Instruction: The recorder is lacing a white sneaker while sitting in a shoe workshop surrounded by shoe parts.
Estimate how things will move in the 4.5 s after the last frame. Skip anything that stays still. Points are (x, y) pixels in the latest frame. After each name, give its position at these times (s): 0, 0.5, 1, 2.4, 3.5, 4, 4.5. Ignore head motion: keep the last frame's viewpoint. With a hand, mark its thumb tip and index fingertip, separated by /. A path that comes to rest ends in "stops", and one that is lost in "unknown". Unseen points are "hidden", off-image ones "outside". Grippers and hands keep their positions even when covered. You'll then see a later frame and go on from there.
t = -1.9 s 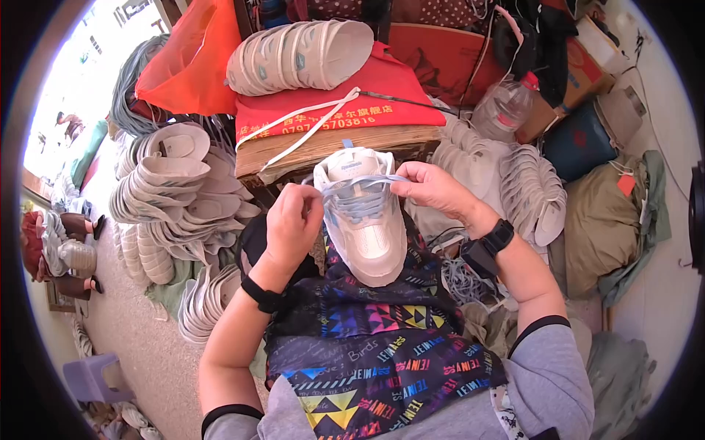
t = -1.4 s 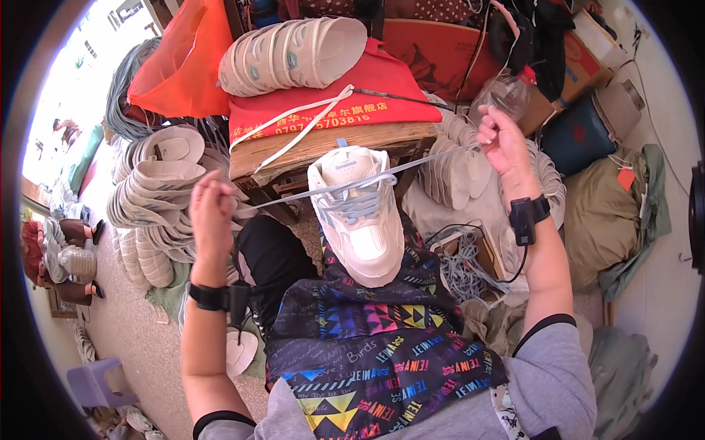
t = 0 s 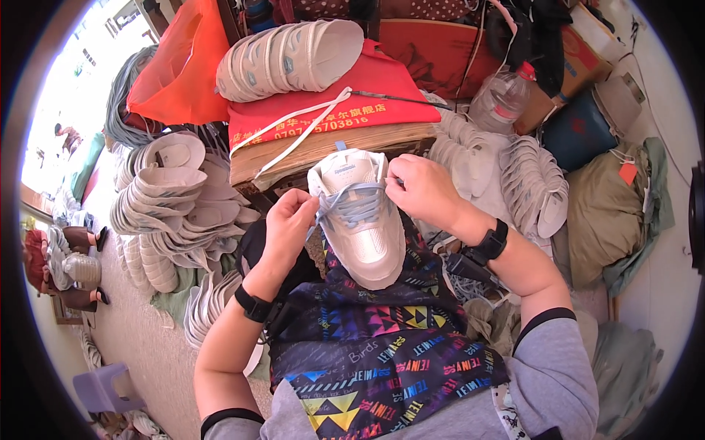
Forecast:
left hand: (316, 199)/(314, 206) (318, 192)/(311, 185) (324, 198)/(319, 195) (293, 191)/(298, 187) (314, 187)/(307, 184) (320, 195)/(316, 191) (320, 161)/(317, 161)
right hand: (392, 181)/(399, 181) (397, 171)/(393, 166) (379, 186)/(382, 180) (396, 170)/(396, 169) (390, 171)/(380, 163) (379, 177)/(383, 172) (375, 132)/(371, 132)

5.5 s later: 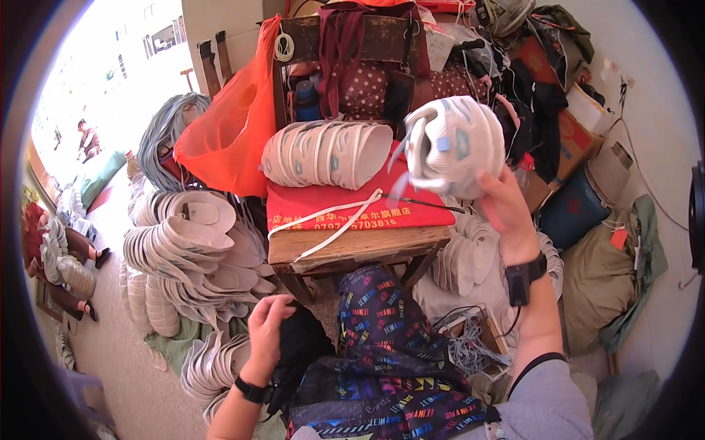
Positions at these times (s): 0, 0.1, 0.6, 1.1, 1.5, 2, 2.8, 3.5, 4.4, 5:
white sneaker upper with blue stripes: (455, 147) (444, 138) (387, 152) (393, 147) stops
white sneaker upper with blue stripes: (237, 412) (237, 412) (237, 412) (237, 412) (240, 407) (250, 420) (354, 348) (405, 305) (399, 300) (390, 302)
white sneaker upper with blue stripes: hidden hidden hidden (218, 407) (221, 405) (228, 411) (329, 382) (354, 349) (352, 306) (352, 306)
left hand: (280, 301)/(288, 299) (258, 309)/(266, 308) (214, 359)/(220, 360) (248, 404)/(245, 404) (227, 415)/(204, 423) (232, 439)/(226, 439) (321, 319)/(292, 279) (336, 296)/(335, 283) (385, 293)/(366, 255) (371, 275)/(362, 258)
right hand: (491, 160)/(474, 141) (442, 169)/(435, 149) (365, 180)/(363, 167) (417, 225)/(413, 221) (438, 240)/(433, 239) (405, 259)/(401, 257) (382, 297)/(338, 302) (434, 248)/(388, 264) (399, 272)/(413, 259) (456, 289)/(451, 295)

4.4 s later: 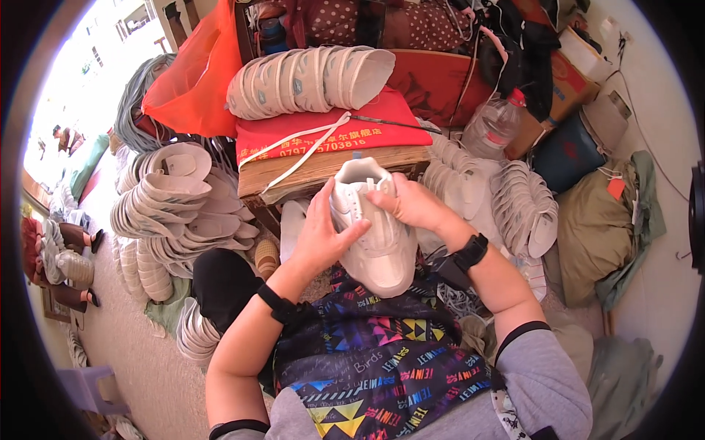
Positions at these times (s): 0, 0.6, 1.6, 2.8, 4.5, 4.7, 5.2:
light blue shoelace: hidden hidden (459, 255) (374, 254) (344, 236) (349, 246) (363, 248)
left hand: (357, 219)/(335, 180) (344, 202)/(334, 186) (344, 212)/(340, 190) (373, 269)/(372, 266) (210, 226)/(210, 220) (114, 270)/(117, 263) (97, 311)/(96, 312)
right hand: (371, 195)/(390, 186) (441, 220)/(437, 228) (468, 228)/(462, 232) (381, 262)/(377, 256) (410, 243)/(413, 240) (440, 245)/(440, 242) (521, 243)/(522, 239)

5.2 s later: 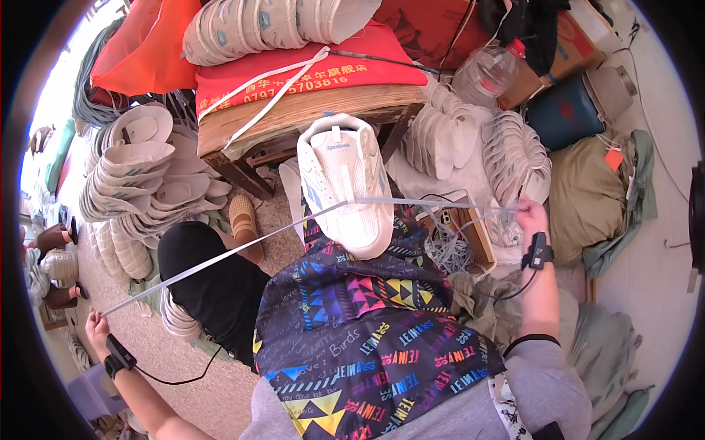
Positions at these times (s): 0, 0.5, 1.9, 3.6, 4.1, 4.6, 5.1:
light blue shoelace: (346, 201) (359, 199) (358, 201) (350, 201) (361, 194) (366, 199) (369, 202)
left hand: (92, 304)/(91, 305) (119, 211)/(118, 194) (330, 210)/(324, 207) (329, 196)/(320, 195) (349, 172)/(354, 176) (359, 186)/(358, 195) (351, 197)/(360, 195)
right hand: (521, 198)/(522, 195) (520, 225)/(517, 225) (385, 195)/(381, 200) (369, 189)/(368, 200) (373, 189)/(374, 204) (378, 202)/(386, 207) (375, 205)/(382, 206)

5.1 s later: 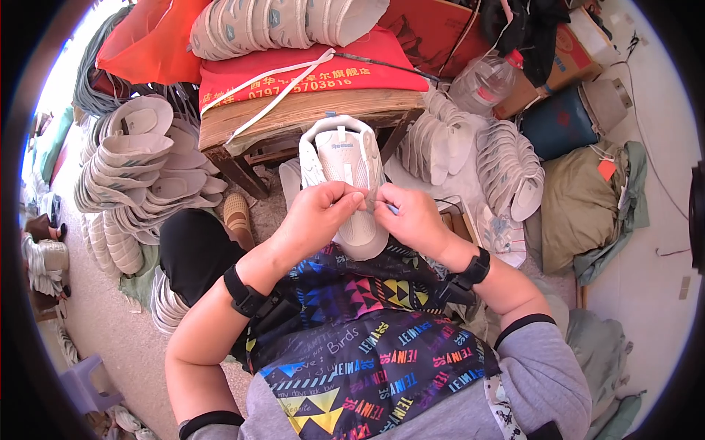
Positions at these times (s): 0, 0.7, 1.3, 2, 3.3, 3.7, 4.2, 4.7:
light blue shoelace: (372, 202) (366, 201) (375, 197) (375, 189) (335, 204) (333, 207) (321, 197) (472, 157)
left hand: (357, 197)/(364, 196) (359, 194)/(361, 204) (359, 201)/(357, 197) (370, 178)/(364, 182) (326, 159)/(334, 161) (321, 162)/(327, 163) (296, 144)/(309, 140) (403, 275)/(410, 278)
right hand: (378, 206)/(384, 207) (378, 204)/(382, 190) (387, 206)/(378, 185) (385, 195)/(380, 182) (340, 172)/(340, 166) (343, 179)/(335, 167) (355, 155)/(341, 157) unknown

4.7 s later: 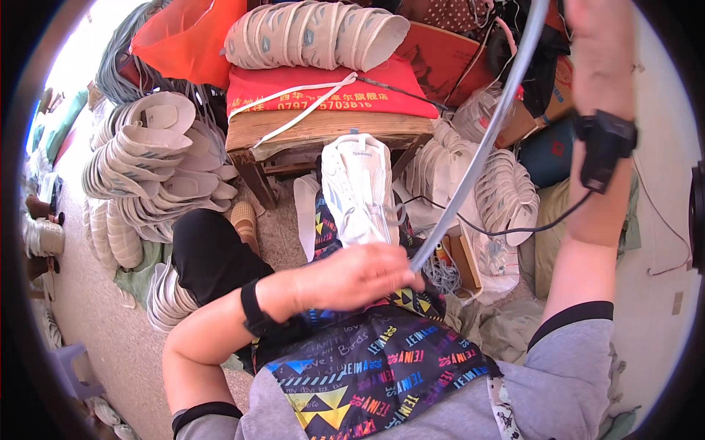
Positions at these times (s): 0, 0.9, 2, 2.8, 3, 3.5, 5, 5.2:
light blue shoelace: (474, 170) (376, 152) (353, 195) (355, 195) (369, 180) (339, 158) (354, 209) (352, 209)
left hand: (410, 277)/(415, 283) (324, 26)/(358, 41) (307, 101)/(345, 112) (330, 102)/(363, 124) (313, 54)/(347, 65) (257, 31)/(315, 19) (237, 176)/(246, 173) (315, 191)/(321, 196)

